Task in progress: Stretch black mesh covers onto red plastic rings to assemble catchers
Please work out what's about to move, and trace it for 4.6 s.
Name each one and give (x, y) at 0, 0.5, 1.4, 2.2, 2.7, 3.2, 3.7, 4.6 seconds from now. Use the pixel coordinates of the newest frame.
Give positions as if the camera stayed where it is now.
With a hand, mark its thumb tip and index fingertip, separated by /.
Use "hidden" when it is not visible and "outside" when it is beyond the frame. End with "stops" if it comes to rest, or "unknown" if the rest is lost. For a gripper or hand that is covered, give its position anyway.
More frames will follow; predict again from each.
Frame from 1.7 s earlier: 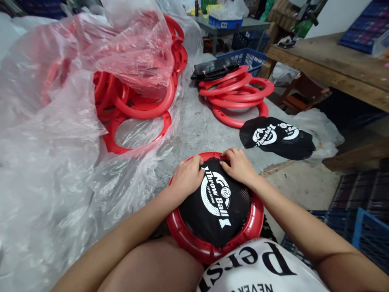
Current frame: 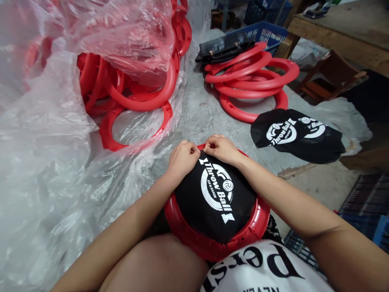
left hand: (196, 151)/(198, 155) (197, 154)/(197, 156) (199, 159)/(196, 162) (188, 157)/(190, 161) (187, 157)/(189, 161) (186, 158)/(187, 162) (185, 157)/(189, 160) (196, 166)/(194, 163)
right hand: (205, 149)/(207, 152) (206, 152)/(209, 153) (206, 151)/(206, 150) (196, 156)/(200, 155) (197, 154)/(199, 156) (196, 154)/(199, 155) (198, 154)/(199, 156) (203, 153)/(206, 155)

